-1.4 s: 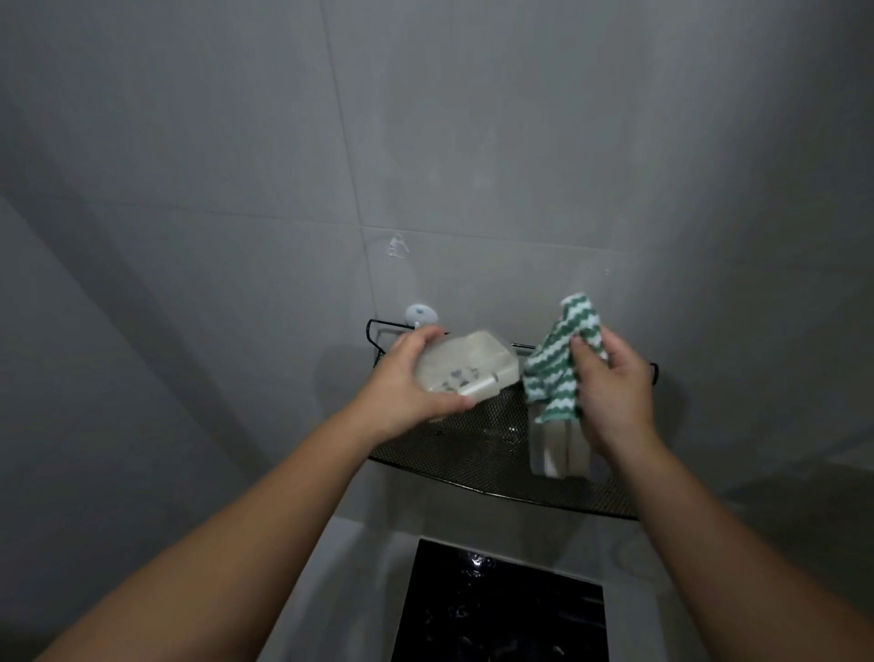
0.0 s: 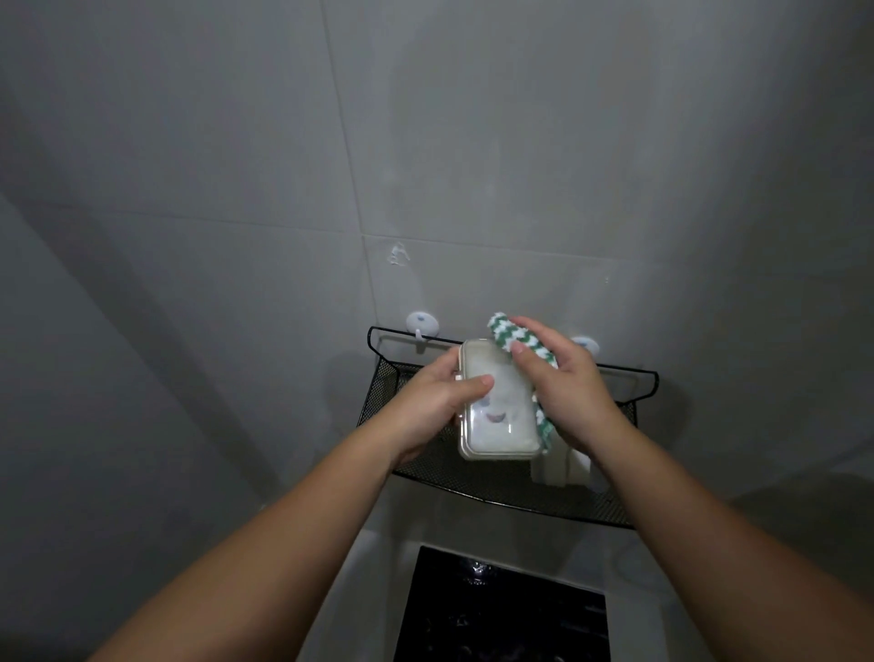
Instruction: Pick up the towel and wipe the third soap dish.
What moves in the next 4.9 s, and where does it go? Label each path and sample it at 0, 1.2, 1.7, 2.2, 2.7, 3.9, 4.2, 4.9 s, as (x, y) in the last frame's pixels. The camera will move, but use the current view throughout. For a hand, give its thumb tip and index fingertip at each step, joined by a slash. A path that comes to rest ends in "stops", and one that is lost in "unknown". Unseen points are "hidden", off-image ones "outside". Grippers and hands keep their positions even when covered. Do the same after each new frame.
cream soap dish with clear hinged lid: (498, 401) (495, 387) (502, 417) (471, 415) (470, 429) (464, 394) (465, 402) (465, 407)
green and white striped towel: (526, 349) (543, 364) (515, 359) (488, 363) (485, 384) (500, 374) (507, 381) (538, 364)
left hand: (491, 382)/(494, 356) (465, 366)/(472, 370) (476, 364)/(493, 380) (445, 338)/(488, 378) (459, 356)/(482, 391) (427, 347)/(462, 369) (420, 334)/(455, 344) (437, 345)/(446, 339)
right hand: (513, 343)/(509, 315) (535, 339)/(521, 337) (505, 363)/(486, 340) (485, 404)/(469, 369) (488, 428)/(467, 395) (490, 421)/(475, 371) (496, 419)/(479, 368) (528, 338)/(514, 313)

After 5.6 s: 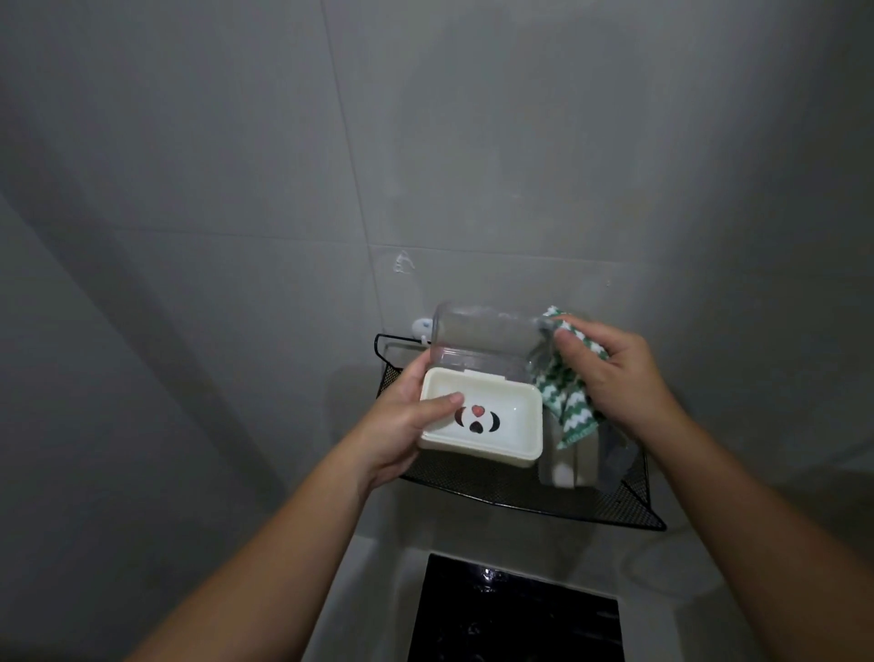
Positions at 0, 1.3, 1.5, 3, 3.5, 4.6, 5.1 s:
cream soap dish with clear hinged lid: (482, 403) (479, 393) (480, 395) (479, 429) (483, 414) (479, 414) (488, 429)
green and white striped towel: (564, 379) (452, 428) (456, 430) (484, 396) (516, 407) (500, 425) (566, 390)
left hand: (462, 398)/(462, 352) (430, 365)/(449, 367) (431, 365)/(449, 371) (458, 372)/(478, 378) (447, 368)/(465, 383) (445, 370)/(464, 374) (440, 366)/(461, 375)
right hand: (554, 335)/(551, 311) (446, 448)/(439, 430) (449, 465)/(451, 454) (498, 425)/(488, 408) (550, 457)/(530, 447) (529, 457)/(504, 437) (558, 385)/(543, 347)

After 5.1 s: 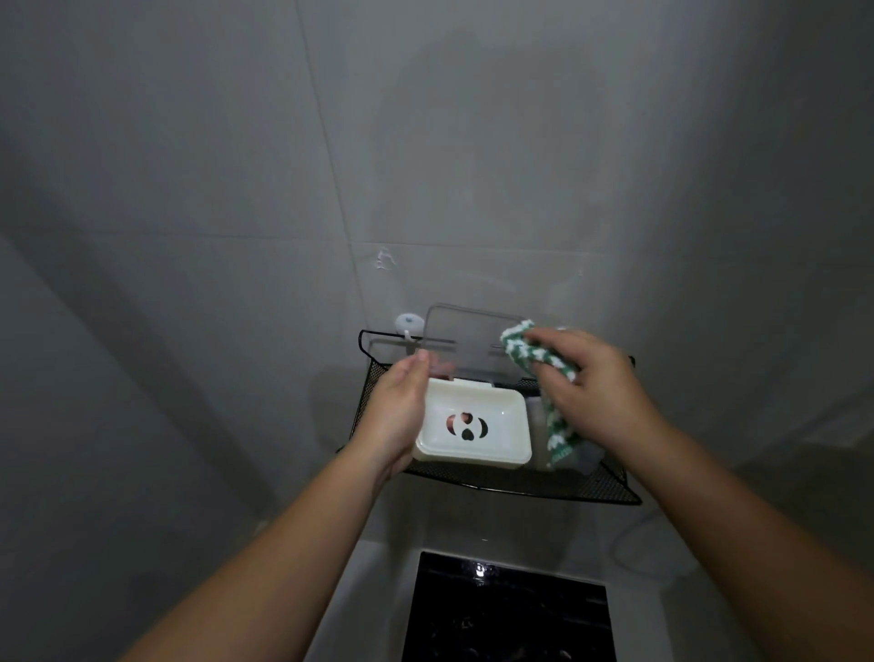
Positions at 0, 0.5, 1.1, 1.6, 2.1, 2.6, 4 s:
cream soap dish with clear hinged lid: (472, 410) (469, 425) (471, 427) (480, 424) (497, 426) (500, 432) (499, 420)
green and white striped towel: (544, 369) (469, 338) (458, 370) (496, 383) (517, 354) (475, 336) (494, 353)
left hand: (425, 351)/(445, 359) (444, 348)/(472, 350) (440, 351)/(464, 356) (439, 350)/(462, 364) (449, 352)/(472, 366) (454, 346)/(483, 362) (457, 341)/(483, 349)
right hand: (536, 364)/(521, 329) (469, 353)/(460, 329) (471, 381)/(429, 368) (517, 401)/(494, 388) (535, 367)/(508, 347) (496, 366)/(494, 365) (512, 364)/(478, 352)

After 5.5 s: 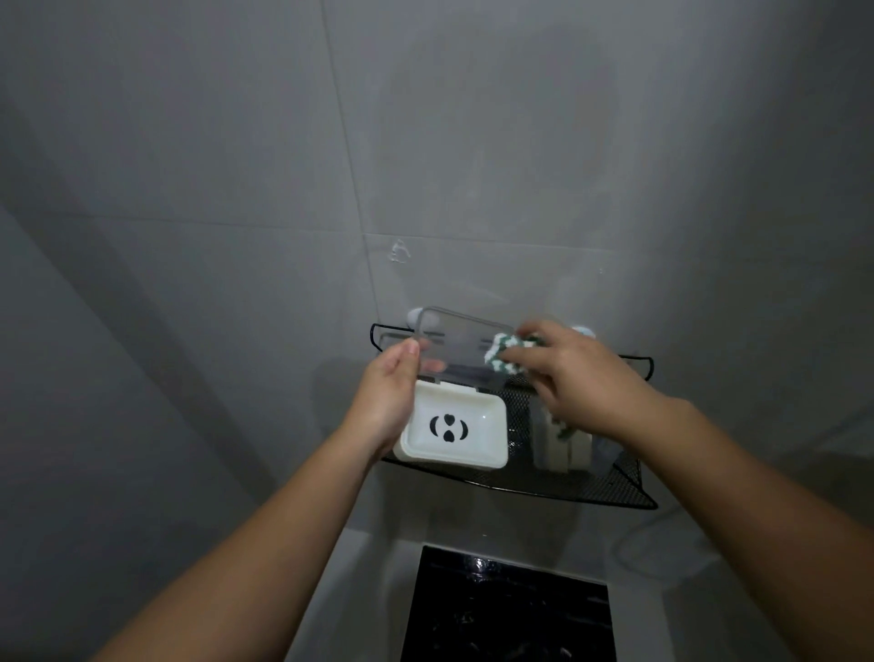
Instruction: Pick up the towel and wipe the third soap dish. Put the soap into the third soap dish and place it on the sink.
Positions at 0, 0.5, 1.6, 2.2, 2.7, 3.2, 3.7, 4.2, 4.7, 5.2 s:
cream soap dish with clear hinged lid: (453, 410) (400, 399) (364, 416) (368, 421) (288, 436) outside hidden hidden hidden hidden
green and white striped towel: (508, 355) (513, 393) (437, 467) (397, 487) (397, 487) hidden hidden hidden hidden hidden
left hand: (415, 340)/(435, 345) (345, 342)/(369, 342) (316, 358)/(340, 358) (311, 366)/(338, 363) (194, 428)/(210, 425) outside unknown
right hand: (525, 370)/(497, 352) (517, 360)/(519, 355) (459, 485)/(461, 466) (399, 368)/(396, 376) (304, 373)/(300, 387) (123, 565)/(111, 580) unknown

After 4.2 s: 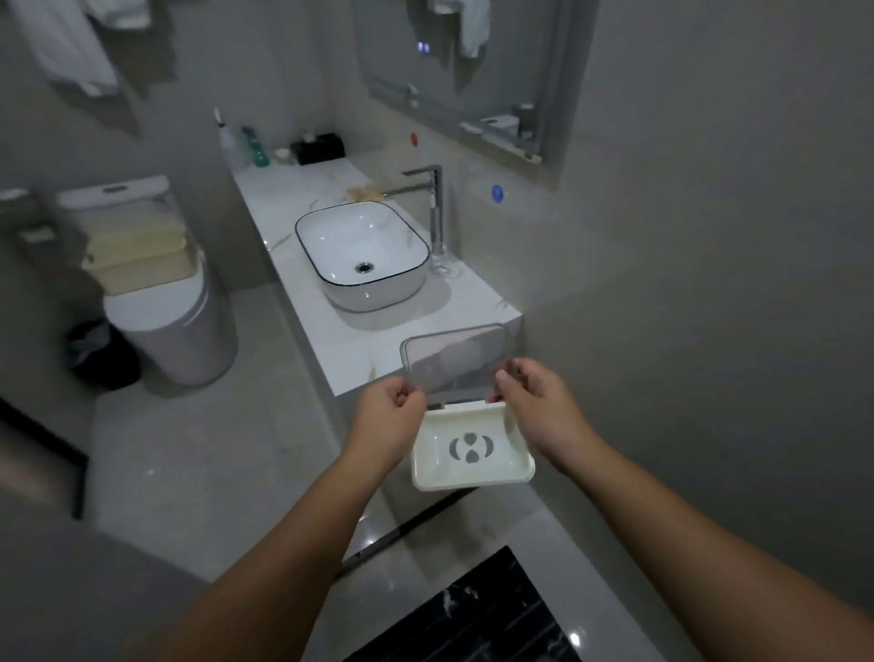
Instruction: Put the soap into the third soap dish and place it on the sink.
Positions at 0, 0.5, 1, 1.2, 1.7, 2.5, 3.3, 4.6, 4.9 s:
cream soap dish with clear hinged lid: (470, 429) (356, 346) (256, 321) (205, 304) (154, 264) (95, 238) (120, 266) (136, 293) (136, 293)
left hand: (414, 398)/(420, 407) (306, 336)/(316, 347) (204, 315)/(210, 322) (152, 302)/(160, 307) (109, 256)/(112, 261) (59, 232)/(63, 236) (93, 265)/(99, 270) (114, 293)/(114, 295) (94, 269)/(96, 270)
right hand: (499, 373)/(492, 379) (369, 299)/(363, 299) (264, 278)/(260, 281) (214, 265)/(212, 268) (166, 234)/(168, 237) (105, 216)/(106, 220) (137, 255)/(132, 257) (150, 278)/(153, 281) (131, 244)/(131, 245)

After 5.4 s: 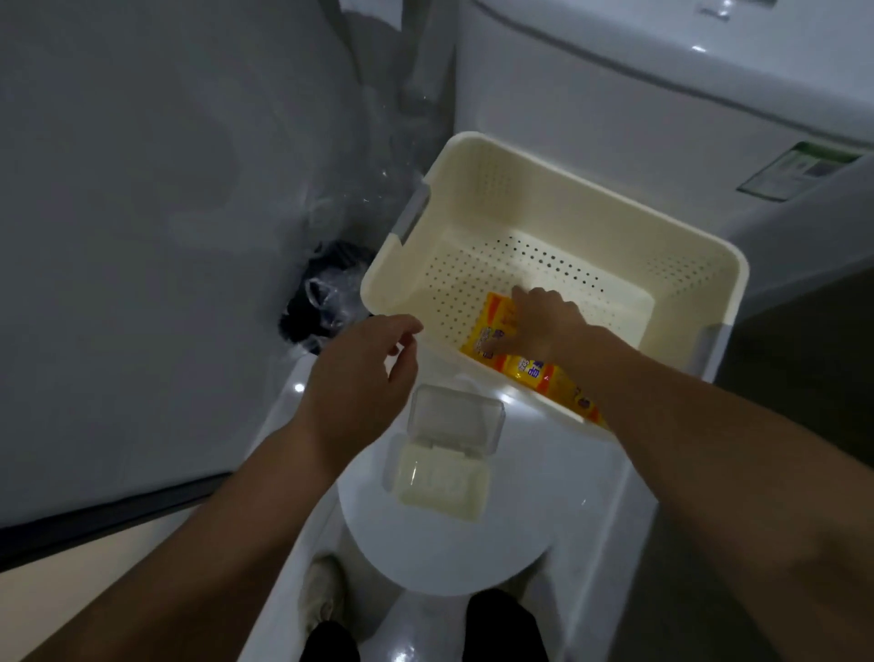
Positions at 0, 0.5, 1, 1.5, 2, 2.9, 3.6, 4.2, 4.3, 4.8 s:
cream soap dish with clear hinged lid: (447, 468) (447, 468) (447, 468) (447, 468) (447, 468) (447, 468) (447, 468) (447, 468) (440, 467) (436, 490)
yellow wrapped soap bar: (493, 328) (488, 331) (526, 271) (423, 308) (432, 422) (444, 488) (442, 493) stops
left hand: (411, 341)/(419, 318) (427, 317)/(439, 294) (492, 234)/(479, 221) (413, 290)/(417, 271) (383, 355)/(395, 321) (409, 462)/(413, 461) (419, 486)/(416, 436) (397, 449)/(389, 404) (395, 439)/(392, 394) (398, 461)/(402, 437)
right hand: (481, 346)/(519, 310) (497, 351)/(493, 306) (520, 305)/(517, 226) (448, 388)/(455, 317) (445, 476)/(470, 394) (479, 492)/(480, 513) (477, 495)/(482, 472) (479, 441)/(496, 397) (485, 434)/(493, 393) (483, 467)/(480, 445)

